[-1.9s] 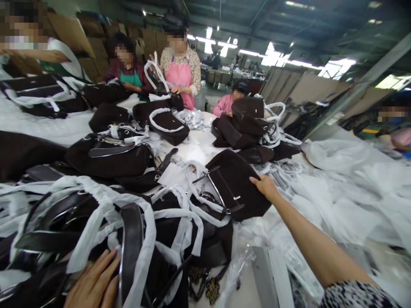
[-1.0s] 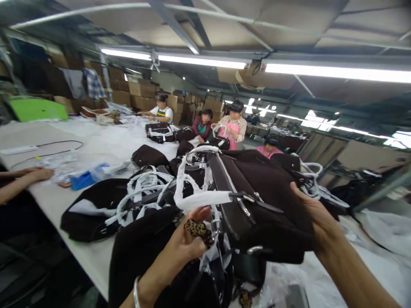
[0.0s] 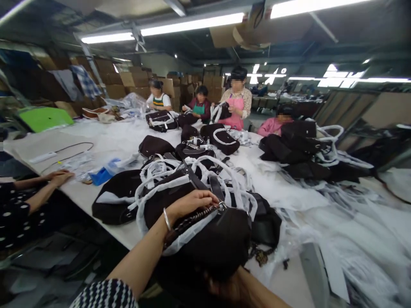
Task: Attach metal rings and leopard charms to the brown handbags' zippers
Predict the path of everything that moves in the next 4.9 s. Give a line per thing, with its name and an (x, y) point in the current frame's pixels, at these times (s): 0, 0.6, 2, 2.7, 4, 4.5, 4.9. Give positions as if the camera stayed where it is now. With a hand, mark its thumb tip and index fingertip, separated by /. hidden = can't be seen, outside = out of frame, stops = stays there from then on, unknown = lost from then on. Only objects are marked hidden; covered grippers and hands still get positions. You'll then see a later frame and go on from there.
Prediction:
brown handbag with white-wrapped handles: (202, 227) (208, 229) (214, 215) (208, 211) (220, 222) stops
leopard charm with ring and braided cord: (202, 216) (211, 229) (257, 200) (238, 210) (234, 213) stops
left hand: (215, 199)/(219, 203) (220, 214)/(224, 211) (194, 210)/(206, 207) (235, 224)/(232, 215) (293, 301)/outside (319, 296)/outside (297, 264)/(296, 281)
right hand: (199, 253)/(195, 262) (247, 218)/(243, 209) (253, 196)/(251, 194) (297, 243)/(291, 240) (298, 284)/(301, 287) (276, 294)/(270, 293) (315, 253)/(299, 244)

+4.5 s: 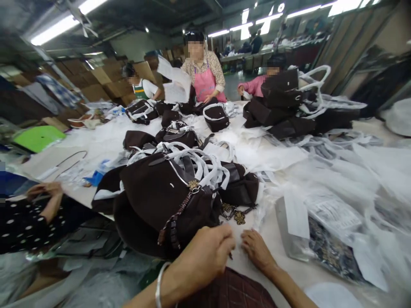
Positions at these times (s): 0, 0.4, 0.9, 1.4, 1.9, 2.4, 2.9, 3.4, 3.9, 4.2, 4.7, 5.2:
brown handbag with white-wrapped handles: (166, 197) (166, 197) (156, 192) (149, 194) stops
leopard charm with ring and braided cord: (193, 186) (193, 186) (192, 187) (188, 189) (189, 190) (190, 189) (189, 189) (188, 197) (188, 202) stops
small metal ring fastener: hidden (218, 215) (199, 189) (183, 198) (184, 199) hidden hidden hidden hidden hidden hidden hidden
left hand: (236, 240)/(231, 254) (213, 219)/(213, 231) (187, 196)/(184, 195) (183, 201)/(187, 199) (181, 202)/(185, 200) (185, 195)/(185, 200) (182, 193)/(180, 200) (181, 193)/(189, 185) (185, 196)/(188, 197) (183, 195)/(188, 194) (180, 195)/(186, 193) (179, 193)/(183, 194)
right hand: (244, 244)/(240, 243) (228, 207)/(222, 201) (201, 190)/(203, 191) (187, 199)/(185, 203) (188, 198)/(188, 205) (188, 198)/(189, 205) (187, 197)/(185, 200) (182, 193)/(179, 194) (186, 193)/(186, 198) (190, 196)/(187, 202) (190, 194)/(187, 199) (187, 193)/(185, 199)

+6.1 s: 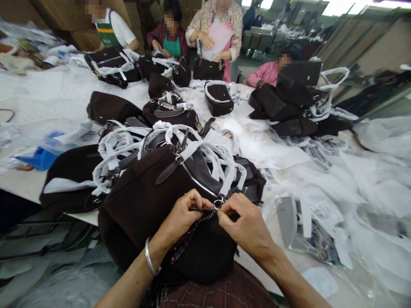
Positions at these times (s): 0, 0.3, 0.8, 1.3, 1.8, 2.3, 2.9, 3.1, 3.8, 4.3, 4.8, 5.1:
brown handbag with white-wrapped handles: (166, 212) (165, 213) (164, 211) (164, 210) (165, 208) (167, 210) (168, 210) (170, 210) (172, 206) (166, 210) stops
leopard charm with ring and braided cord: (207, 212) (202, 212) (201, 214) (200, 212) (206, 219) (210, 219) (211, 211) (216, 207) (220, 209) (214, 210) (215, 214) (214, 216)
left hand: (209, 212)/(198, 208) (205, 211)/(198, 210) (199, 212)/(198, 213) (198, 212)/(197, 212) (207, 195)/(207, 206) (211, 209)/(215, 206) (210, 201)/(210, 205) (204, 193)/(202, 200) (219, 194)/(223, 197) (215, 198)/(218, 193) (216, 198)/(221, 196) (217, 199)/(221, 194)
right hand: (225, 210)/(226, 218) (224, 210)/(225, 218) (223, 209)/(223, 218) (220, 207)/(219, 216) (219, 208)/(219, 220) (220, 210)/(218, 218) (222, 213)/(218, 209) (247, 198)/(243, 195) (228, 205)/(231, 205) (225, 200)/(227, 197) (226, 200)/(229, 200) (228, 198)/(231, 200)

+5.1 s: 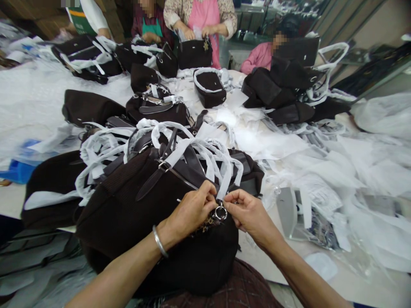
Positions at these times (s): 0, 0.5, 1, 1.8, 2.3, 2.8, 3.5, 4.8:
brown handbag with white-wrapped handles: (156, 222) (154, 221) (155, 221) (155, 219) (155, 219) (154, 227) (150, 229) (152, 231)
leopard charm with ring and braided cord: (209, 222) (205, 225) (205, 220) (216, 219) (219, 211) hidden hidden (213, 215)
small metal ring fastener: hidden hidden hidden hidden (231, 200) (229, 210) (222, 205) (220, 205)
left hand: (212, 202)/(215, 197) (212, 203)/(212, 197) (215, 204)/(211, 198) (213, 206)/(218, 209) (220, 201)/(226, 198) (230, 216)/(228, 223) (220, 207)/(216, 213) (217, 202)/(217, 210)
right hand: (223, 201)/(227, 202) (224, 208)/(222, 201) (224, 207)/(221, 197) (222, 207)/(224, 201) (237, 202)/(243, 202) (232, 184)/(233, 179) (227, 199)/(225, 201) (224, 207)/(223, 210)

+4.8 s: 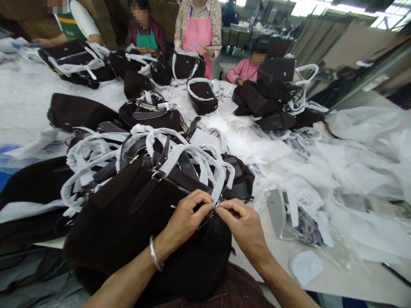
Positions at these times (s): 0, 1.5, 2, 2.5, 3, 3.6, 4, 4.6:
brown handbag with white-wrapped handles: (149, 235) (144, 232) (143, 235) (145, 233) (142, 231) (142, 233) (143, 233) (131, 225)
left hand: (212, 203)/(213, 211) (207, 199)/(208, 203) (210, 204)/(213, 209) (207, 203)/(211, 207) (207, 203)/(212, 207) (210, 208)/(213, 212) (210, 208)/(213, 213) (207, 208)/(208, 217)
right hand: (219, 208)/(218, 211) (214, 200)/(213, 201) (218, 203)/(216, 202) (221, 204)/(219, 199) (220, 205)/(219, 202) (217, 208)/(214, 207) (217, 208)/(212, 209) (214, 206)/(215, 214)

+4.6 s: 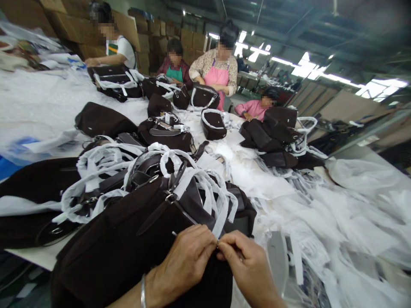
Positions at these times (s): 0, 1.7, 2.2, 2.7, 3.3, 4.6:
brown handbag with white-wrapped handles: (141, 252) (241, 126) (245, 116) (243, 129) stops
second brown handbag with white-wrapped handles: hidden (161, 183) (161, 183) (140, 241) (143, 260) (141, 267)
left hand: (212, 243)/(212, 255) (182, 137)/(175, 131) unknown
right hand: (220, 243)/(220, 253) (268, 129)/(267, 131) (250, 127)/(248, 128) (257, 199)/(253, 205) (214, 260)/(213, 247) (231, 243)/(228, 235)

